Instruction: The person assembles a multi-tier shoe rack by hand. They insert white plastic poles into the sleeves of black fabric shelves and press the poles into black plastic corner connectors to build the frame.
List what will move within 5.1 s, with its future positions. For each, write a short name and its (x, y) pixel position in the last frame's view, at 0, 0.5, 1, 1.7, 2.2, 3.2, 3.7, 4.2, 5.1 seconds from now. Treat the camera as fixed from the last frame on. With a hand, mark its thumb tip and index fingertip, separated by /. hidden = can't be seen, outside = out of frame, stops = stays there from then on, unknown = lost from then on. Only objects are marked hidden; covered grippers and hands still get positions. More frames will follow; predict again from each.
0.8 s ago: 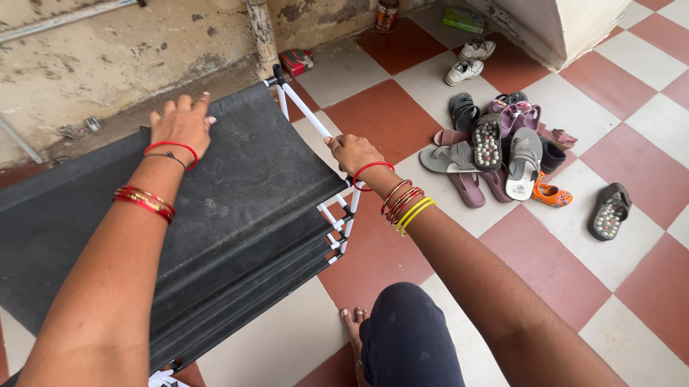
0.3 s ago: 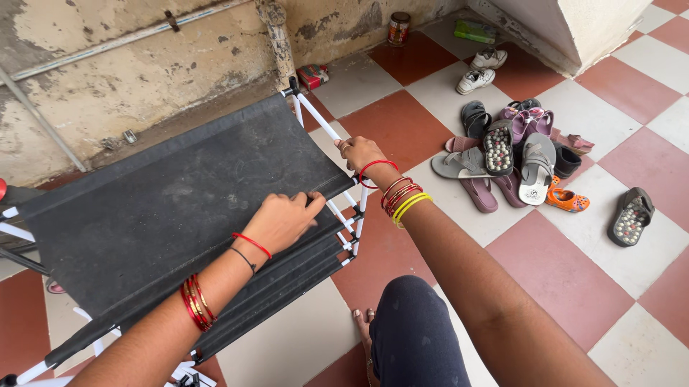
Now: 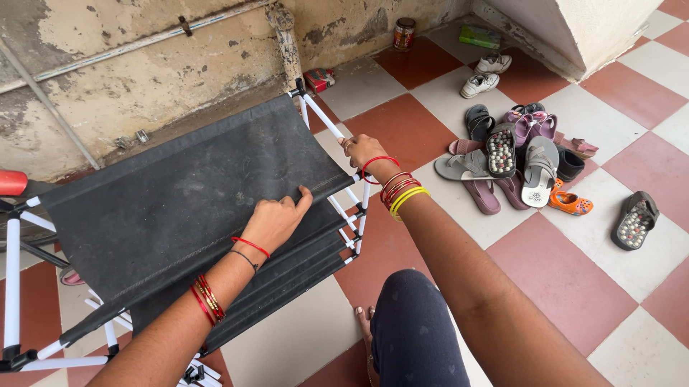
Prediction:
shoe rack frame of white poles and black connectors: (210, 253) (216, 250) (223, 251) (225, 242) (217, 244) (205, 258) (210, 252) (210, 255) (212, 257)
left hand: (290, 210)/(300, 189) (292, 216)/(290, 192) (242, 111)/(246, 107) (221, 114)/(229, 110) (261, 121)/(265, 116) (355, 184)/(356, 184) (361, 179)/(355, 187) (351, 184)/(352, 184) (329, 203)/(328, 185)

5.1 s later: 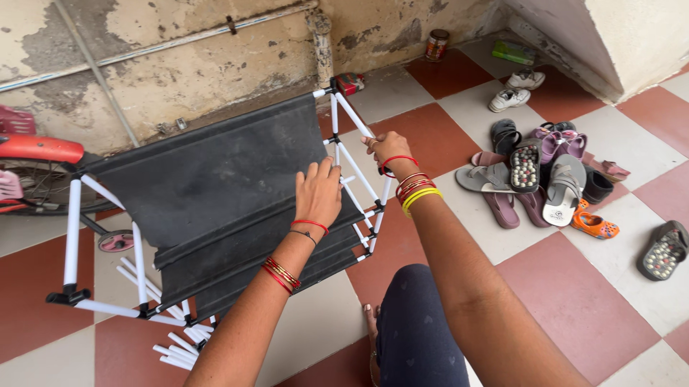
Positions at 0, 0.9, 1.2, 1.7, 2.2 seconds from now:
black fabric shelf with white poles: (215, 177) (246, 172) (234, 178) (236, 182) (246, 178)
shoe rack frame of white poles and black connectors: (231, 226) (268, 227) (268, 228) (272, 222) (287, 223)
left hand: (339, 188)/(340, 171) (209, 198)/(194, 177) (139, 207)/(91, 183) (112, 221)/(94, 207) (115, 201)/(118, 219)
right hand: (361, 140)/(370, 154) (315, 165)/(319, 142) (279, 183)/(279, 158) (233, 178)/(233, 156) (185, 157)/(179, 140)

